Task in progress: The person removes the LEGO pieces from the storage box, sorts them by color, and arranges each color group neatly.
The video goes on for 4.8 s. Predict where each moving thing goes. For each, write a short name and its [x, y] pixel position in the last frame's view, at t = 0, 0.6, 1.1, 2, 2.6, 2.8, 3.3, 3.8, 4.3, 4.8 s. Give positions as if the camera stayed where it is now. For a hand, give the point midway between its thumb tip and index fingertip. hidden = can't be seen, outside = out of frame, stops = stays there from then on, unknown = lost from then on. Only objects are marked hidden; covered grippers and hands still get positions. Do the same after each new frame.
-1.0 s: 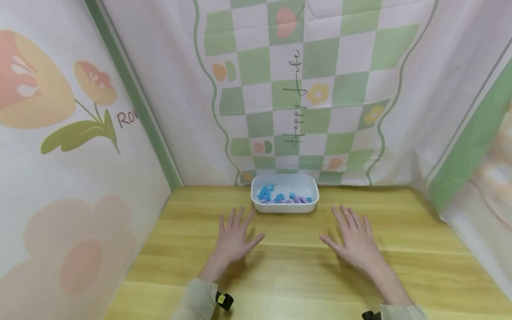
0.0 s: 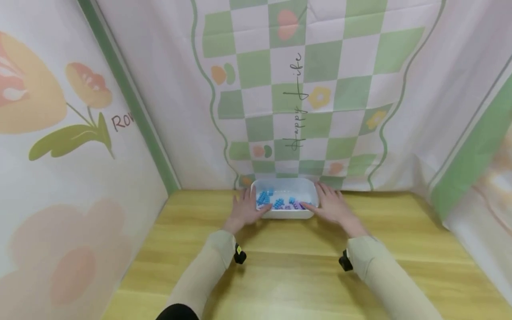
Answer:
white plastic storage box: [285, 198] [283, 198] [282, 202] [273, 221] [266, 235] [263, 238] [263, 241] [256, 232] stops

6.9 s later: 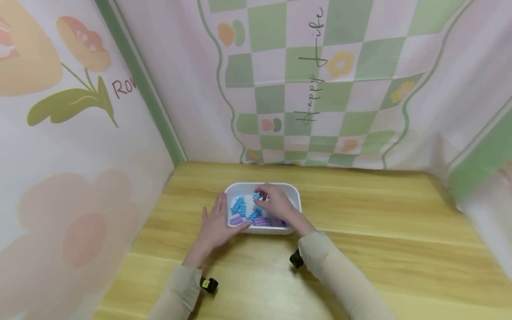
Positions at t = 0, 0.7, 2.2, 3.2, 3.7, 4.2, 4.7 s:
small square blue brick: [257, 196] [292, 193] [336, 209] stops
right hand: [265, 198] [300, 194] [344, 209] [345, 202] [319, 191] [292, 201] [285, 211]

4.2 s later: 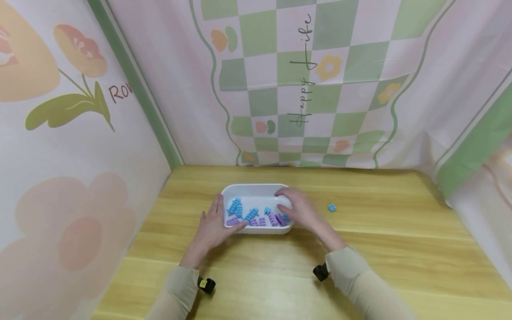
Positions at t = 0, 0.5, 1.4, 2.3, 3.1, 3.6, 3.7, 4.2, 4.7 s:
small square blue brick: [267, 211] [267, 211] [292, 180] [339, 202] [336, 208] stops
right hand: [287, 201] [281, 211] [302, 180] [350, 203] [347, 210] [346, 209] [346, 207] [325, 183] [273, 200]

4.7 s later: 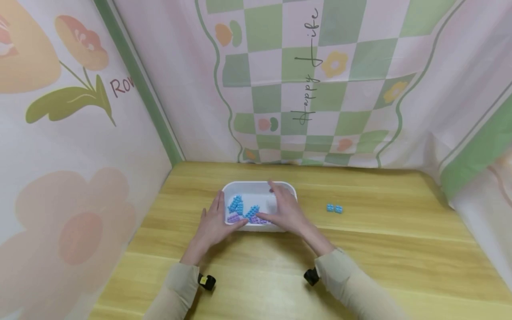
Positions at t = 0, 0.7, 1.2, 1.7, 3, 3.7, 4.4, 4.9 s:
long blue brick with side pegs: [252, 212] [250, 209] [250, 209] [251, 206] [336, 199] [350, 210] stops
right hand: [275, 198] [260, 213] [259, 212] [260, 207] [346, 199] [361, 209] [283, 195] [252, 206]

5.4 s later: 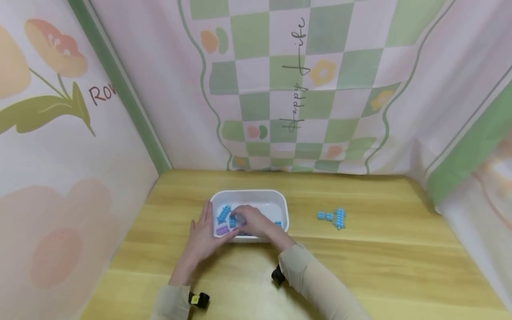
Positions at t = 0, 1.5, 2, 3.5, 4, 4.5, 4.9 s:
rectangular blue brick: [233, 221] [289, 205] [338, 210] hidden [354, 225] stops
right hand: [242, 224] [295, 206] [345, 211] [331, 205] [269, 205] [245, 208] [232, 214]

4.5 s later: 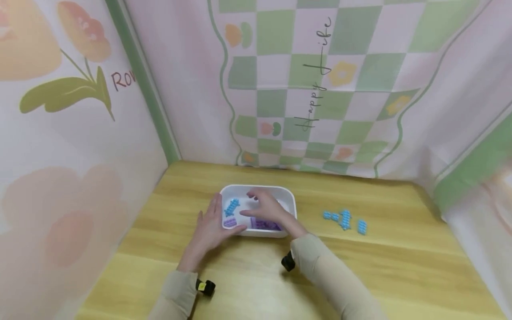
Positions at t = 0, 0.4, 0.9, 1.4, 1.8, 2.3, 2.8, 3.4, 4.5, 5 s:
long blue brick with side pegs: [232, 207] [232, 207] [233, 204] [254, 203] [271, 206] [318, 209] [373, 221] [370, 228] stops
right hand: [254, 204] [240, 209] [242, 204] [264, 203] [281, 207] [329, 210] [382, 223] [380, 227] [315, 210] [290, 220]

